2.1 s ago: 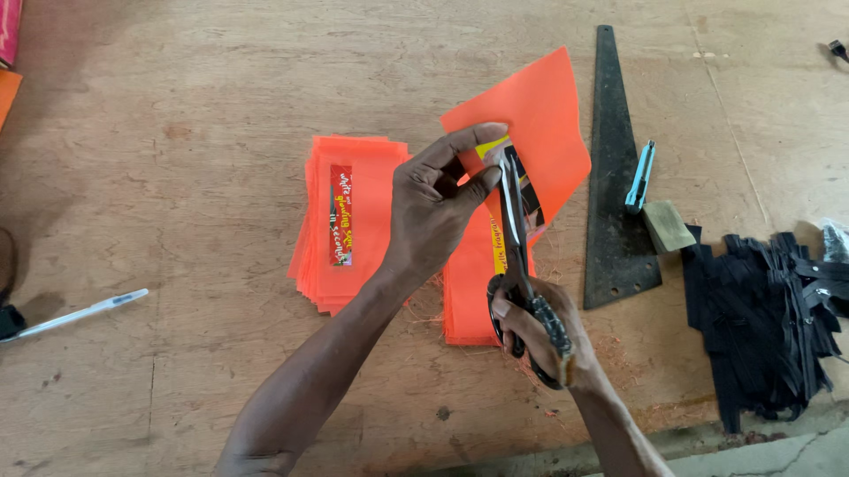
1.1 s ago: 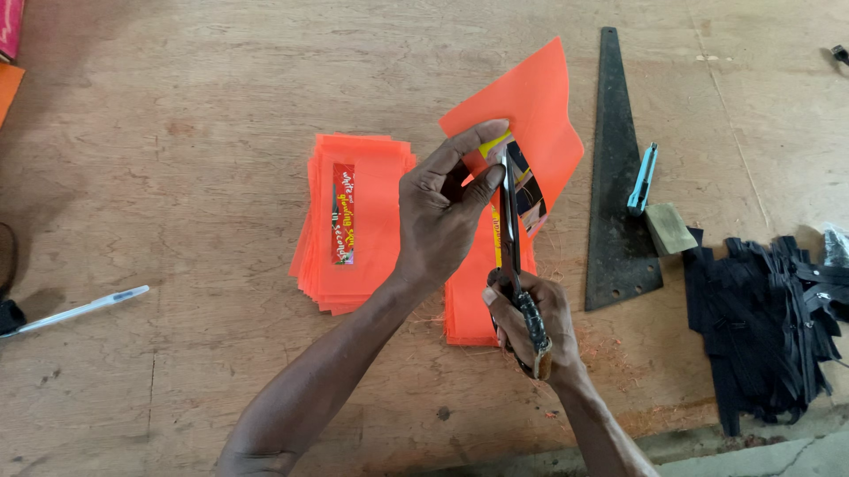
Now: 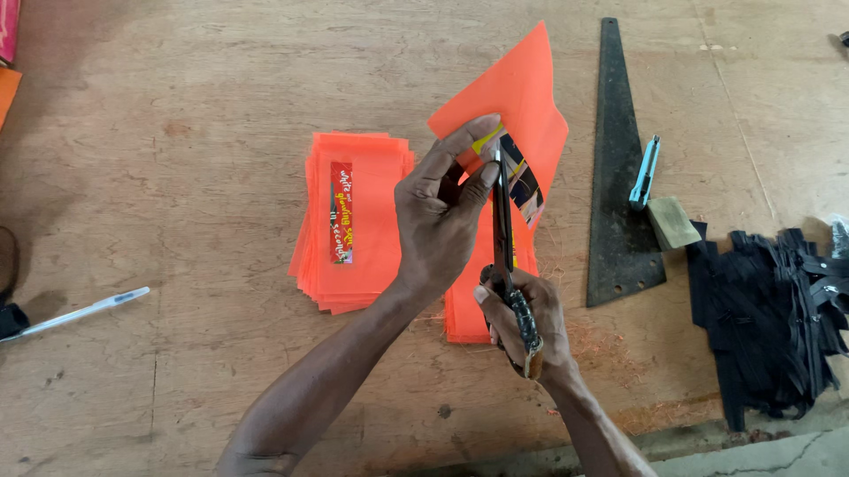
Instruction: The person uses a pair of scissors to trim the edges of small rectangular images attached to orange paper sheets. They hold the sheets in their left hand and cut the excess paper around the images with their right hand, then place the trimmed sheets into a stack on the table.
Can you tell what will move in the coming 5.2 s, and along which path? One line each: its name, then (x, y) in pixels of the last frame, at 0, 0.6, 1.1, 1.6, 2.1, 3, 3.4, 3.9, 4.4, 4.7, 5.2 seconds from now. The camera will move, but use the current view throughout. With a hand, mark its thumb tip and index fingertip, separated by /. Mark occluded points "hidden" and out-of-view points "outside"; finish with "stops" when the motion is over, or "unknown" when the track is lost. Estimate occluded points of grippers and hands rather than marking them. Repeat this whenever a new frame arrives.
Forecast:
large black-handled scissors: (504, 265) (504, 271) (592, 306) (586, 276) (593, 260) (612, 272) (576, 286) (574, 284) (580, 275) (583, 274) (587, 268)
orange sheet with black-and-white picture label: (509, 136) (522, 148) (420, 193) (379, 218) (365, 216) stops
orange sheet with yellow-and-blue text label: (483, 258) (483, 258) (483, 258) (483, 258) (506, 249) (500, 204) (496, 194) (494, 222) (494, 228) (491, 220) (484, 220)
left hand: (492, 169)/(490, 122) (493, 173)/(494, 127) (401, 172)/(410, 130) (389, 185)/(401, 147) (473, 210)/(485, 206) (494, 162)/(505, 138) (491, 146)/(515, 131) (501, 188)/(518, 133) stops
right hand: (479, 291)/(487, 304) (473, 292)/(491, 318) (562, 336)/(564, 336) (561, 296)/(573, 306) (579, 279)/(597, 296) (585, 295)/(591, 274) (561, 325)/(575, 321) (559, 323)/(575, 320) (563, 312)/(573, 304) (565, 308)/(575, 299) (567, 296)/(594, 299)

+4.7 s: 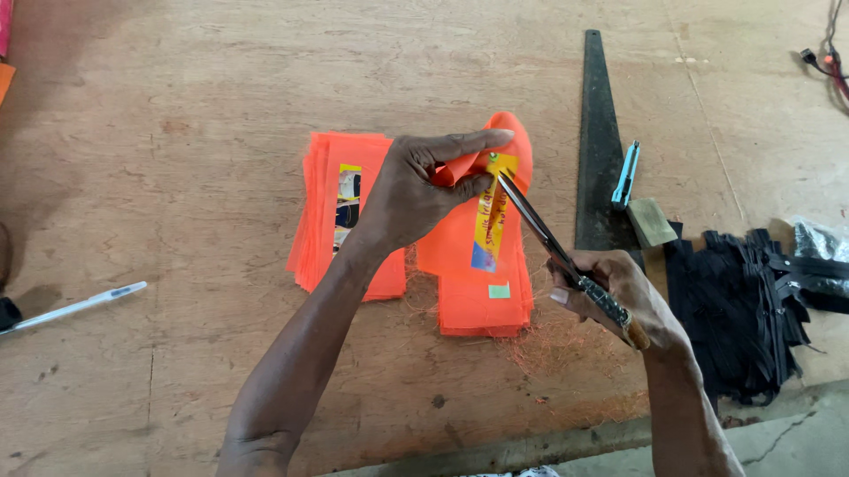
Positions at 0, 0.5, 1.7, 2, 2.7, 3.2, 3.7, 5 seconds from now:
large black-handled scissors: (565, 265) (569, 260) (522, 269) (518, 260) (510, 252) (507, 252) (502, 257) (625, 203)
orange sheet with yellow-and-blue text label: (478, 207) (470, 206) (508, 190) (513, 179) (512, 172) (509, 168) (512, 174) (531, 264)
left hand: (489, 180)/(505, 133) (487, 182)/(500, 129) (487, 163)/(492, 119) (488, 164)/(493, 116) (489, 157)/(487, 107) (488, 155)/(489, 107) (490, 159)/(491, 113) (533, 247)/(531, 237)
right hand: (549, 297)/(559, 289) (551, 287)/(576, 289) (510, 307)/(507, 308) (500, 295)/(503, 302) (483, 279)/(489, 281) (479, 277)/(488, 284) (473, 277)/(481, 294) (576, 245)/(592, 231)

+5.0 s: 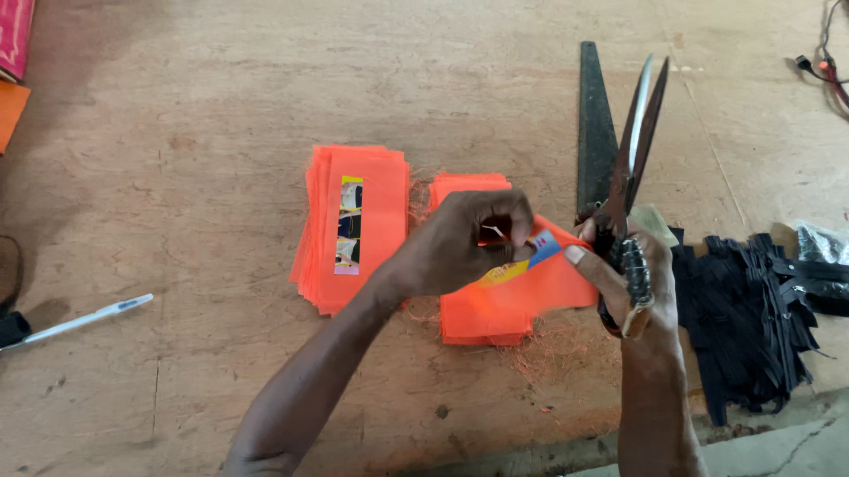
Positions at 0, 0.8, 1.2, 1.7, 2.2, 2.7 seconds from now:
large black-handled scissors: (618, 212) (555, 284) (558, 277) (562, 273) (566, 271) (556, 282)
orange sheet with yellow-and-blue text label: (527, 272) (522, 190) (519, 204) (518, 204) (519, 204) (502, 194)
left hand: (529, 255)/(527, 246) (486, 182)/(492, 147) (494, 188)/(503, 151) (494, 189)/(503, 149) (496, 191)/(506, 153) (476, 182)/(493, 152)
right hand: (572, 253)/(588, 240) (543, 318)/(552, 318) (544, 311)/(557, 310) (549, 302)/(566, 303) (557, 301)/(567, 297) (542, 317)/(565, 318)

